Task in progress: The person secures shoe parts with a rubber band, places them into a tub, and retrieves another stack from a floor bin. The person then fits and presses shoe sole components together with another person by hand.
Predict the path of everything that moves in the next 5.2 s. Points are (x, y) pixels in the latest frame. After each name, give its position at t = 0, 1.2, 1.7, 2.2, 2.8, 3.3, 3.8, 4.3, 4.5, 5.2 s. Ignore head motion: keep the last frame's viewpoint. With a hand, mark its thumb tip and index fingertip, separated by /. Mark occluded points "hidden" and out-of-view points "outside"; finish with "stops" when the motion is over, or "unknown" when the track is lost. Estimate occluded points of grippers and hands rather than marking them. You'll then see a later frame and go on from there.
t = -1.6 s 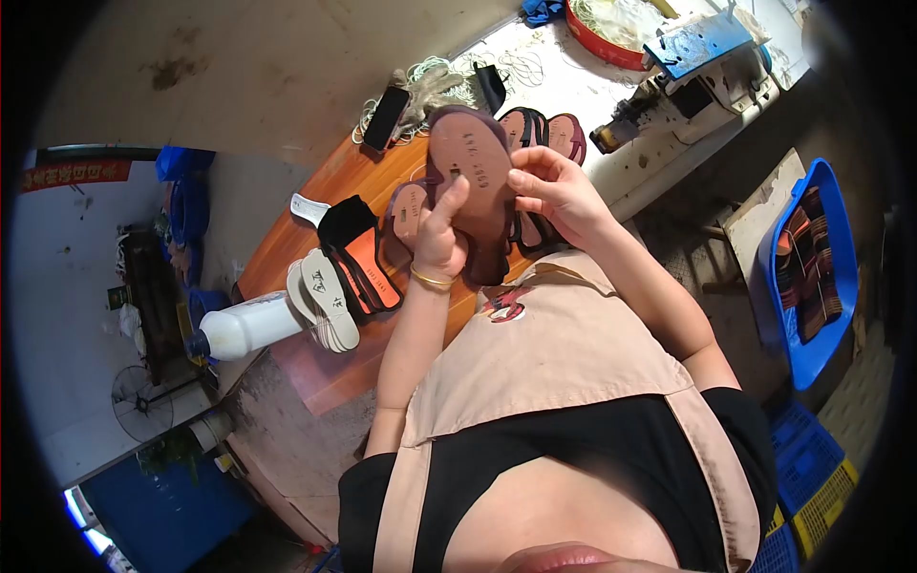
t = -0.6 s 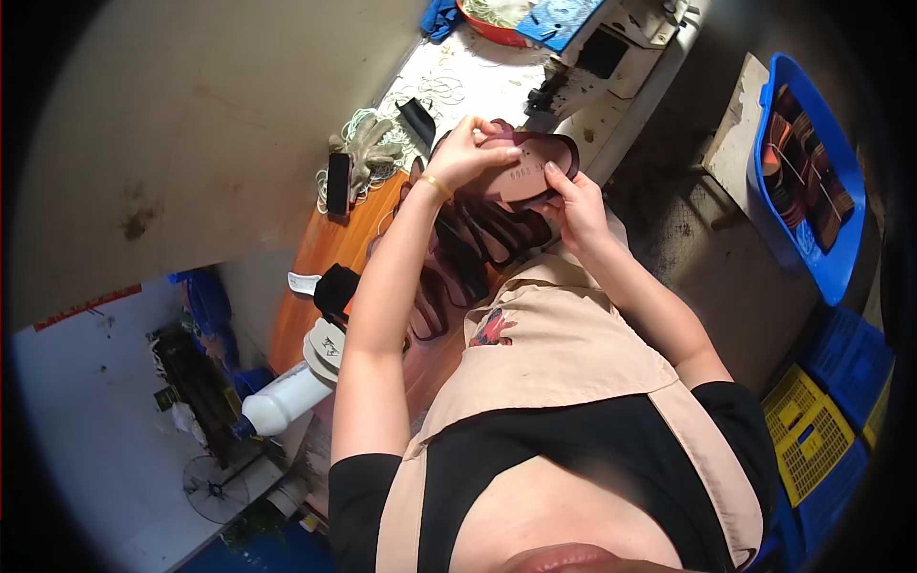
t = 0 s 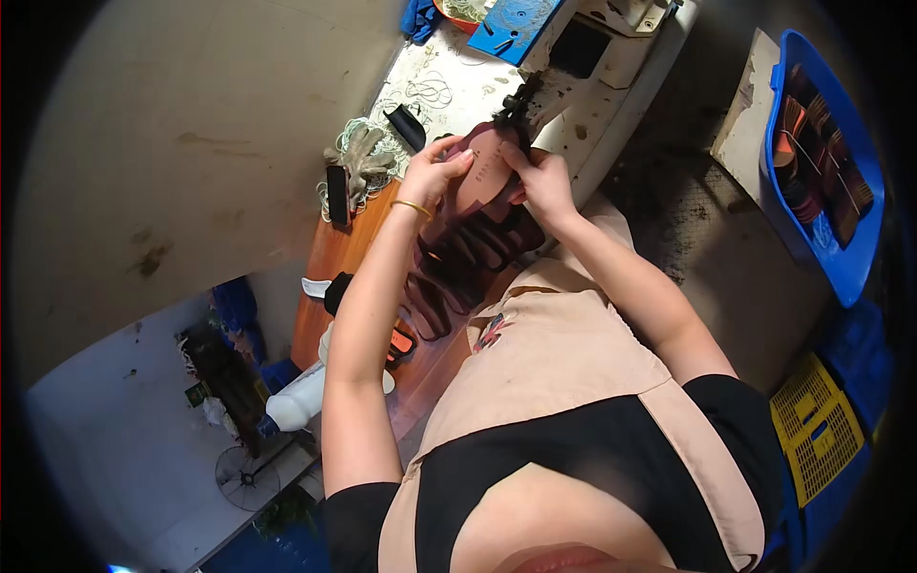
maroon-edged brown insole: (480, 176) (470, 197) (436, 221) (409, 249) stops
maroon-edged brown insole: (426, 302) (426, 302) (426, 302) (392, 288) (361, 290) (406, 242) (457, 192) (500, 168) (489, 172) (503, 168)
left hand: (470, 155)/(462, 141) (441, 206)/(421, 190) (394, 248)/(376, 235) (381, 282)/(378, 288) (378, 315)/(363, 292) (413, 263)/(385, 242) (441, 198)/(422, 166) (490, 152)/(462, 128) (474, 155)/(450, 136) (485, 146)/(477, 156)
right hand: (506, 145)/(507, 169) (482, 214)/(500, 203) (436, 312)/(437, 303) (456, 301)/(460, 296) (373, 288)/(376, 274) (405, 227)/(406, 219) (503, 206)/(494, 195) (528, 158)/(521, 178) (512, 154)/(509, 179) (529, 160)/(534, 173)

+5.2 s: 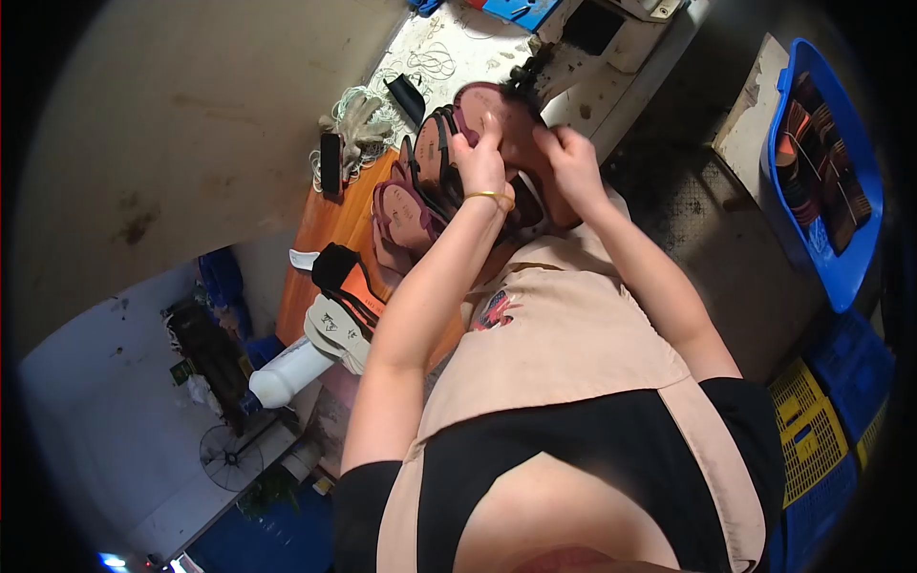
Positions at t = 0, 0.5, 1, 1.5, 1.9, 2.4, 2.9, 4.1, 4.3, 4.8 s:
maroon-edged brown insole: (509, 138) (447, 181) (395, 227) (384, 233) stops
maroon-edged brown insole: (390, 262) (390, 262) (396, 259) (400, 257) (351, 255) (396, 231) (418, 232) (423, 226) (419, 230) (421, 214)
left hand: (490, 115)/(481, 125) (434, 167)/(420, 158) (384, 219)/(375, 218) (392, 254)/(393, 260) (343, 283)/(329, 267) (361, 263)/(357, 255) (364, 241)/(363, 237) (398, 247)/(391, 241) (372, 256)/(379, 229) (390, 252)/(387, 233)
right hand: (536, 131)/(539, 146) (477, 176)/(502, 162) (435, 292)/(426, 277) (457, 263)/(455, 256) (358, 255)/(361, 238) (372, 232)/(373, 215) (403, 229)/(402, 216) (411, 215)/(412, 206) (405, 215)/(407, 205) (443, 215)/(448, 210)

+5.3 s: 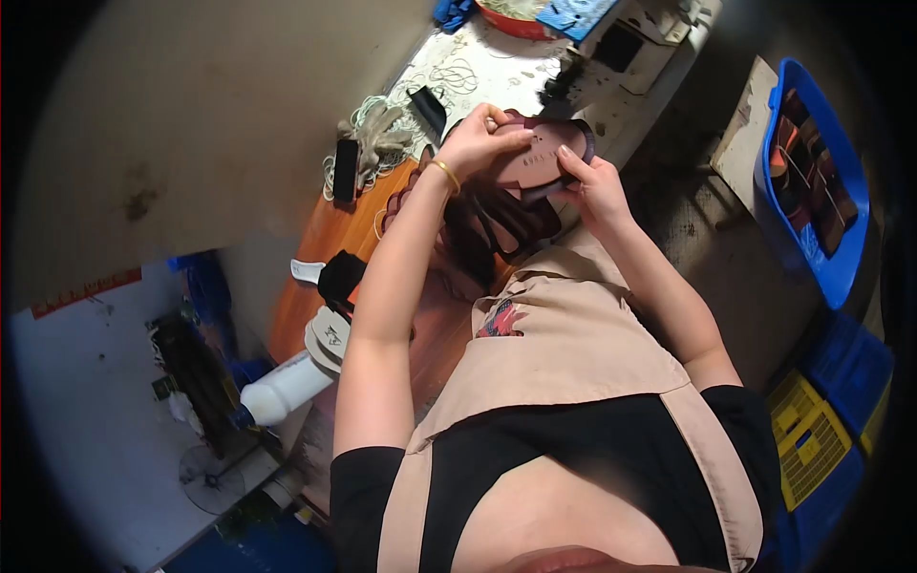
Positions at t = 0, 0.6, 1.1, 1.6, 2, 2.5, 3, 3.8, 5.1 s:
maroon-edged brown insole: (527, 158) (510, 151) (544, 152) (502, 172) (472, 197) (414, 238) stops
black-edged orange and brown insole: hidden hidden hidden hidden hidden (348, 329) (347, 300) (350, 298) (413, 230)
black-edged orange and brown insole: (345, 281) (345, 281) (345, 281) (345, 281) (345, 281) (345, 281) (370, 288) hidden hidden
left hand: (528, 135)/(509, 125) (515, 125)/(497, 110) (526, 130)/(515, 141) (490, 153)/(473, 146) (469, 208)/(447, 200) (379, 272)/(352, 284) (374, 304)/(354, 312) (401, 316)/(388, 310) (408, 231)/(393, 214)
right hand: (563, 149)/(546, 153) (549, 117)/(545, 144) (568, 142)/(572, 159) (529, 167)/(546, 170) (510, 228)/(515, 218) (466, 294)/(471, 284) (474, 281)/(481, 274) (426, 284)/(427, 270) (464, 219)/(464, 215)

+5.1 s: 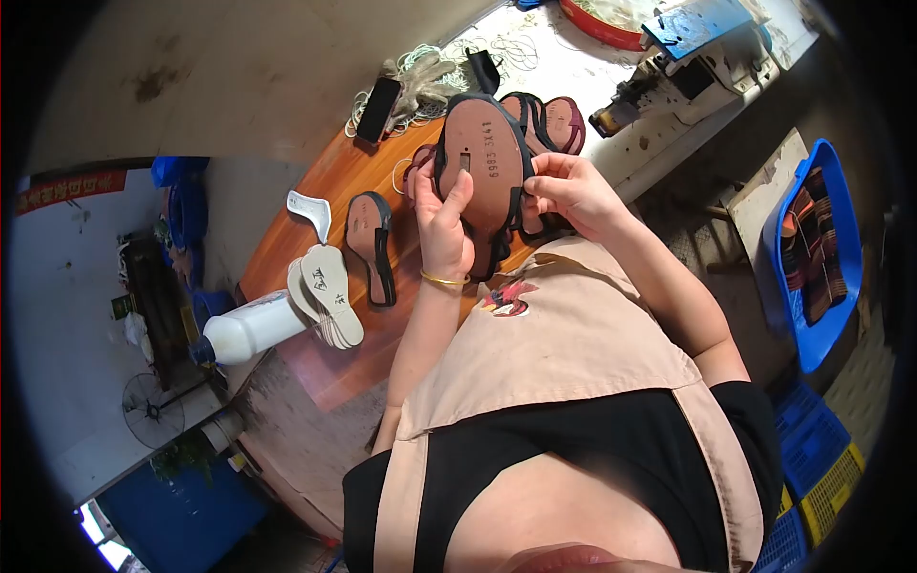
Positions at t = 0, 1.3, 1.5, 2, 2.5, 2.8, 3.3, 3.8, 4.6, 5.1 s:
black-edged orange and brown insole: (483, 175) (621, 134) (616, 126) (610, 137) (613, 143) (579, 154) (531, 139) (514, 161) (435, 213) (435, 213)
black-edged orange and brown insole: (370, 244) (370, 244) (370, 244) (370, 244) (370, 244) (370, 244) (370, 244) (370, 244) (374, 240) (333, 240)
left hand: (465, 177)/(449, 156) (602, 117)/(589, 95) (586, 111)/(570, 87) (593, 125)/(573, 113) (585, 108)/(562, 113) (558, 130)/(542, 121) (527, 140)/(501, 130) (461, 142)/(495, 128) (392, 254)/(361, 255) (347, 252)/(346, 256)
right hand: (527, 182)/(527, 178) (643, 145)/(624, 150) (634, 128)/(617, 144) (620, 120)/(611, 145) (616, 124)/(619, 146) (595, 152)/(600, 167) (553, 175)/(559, 172) (547, 135)/(537, 157) (499, 207)/(502, 207) (437, 213)/(441, 201)

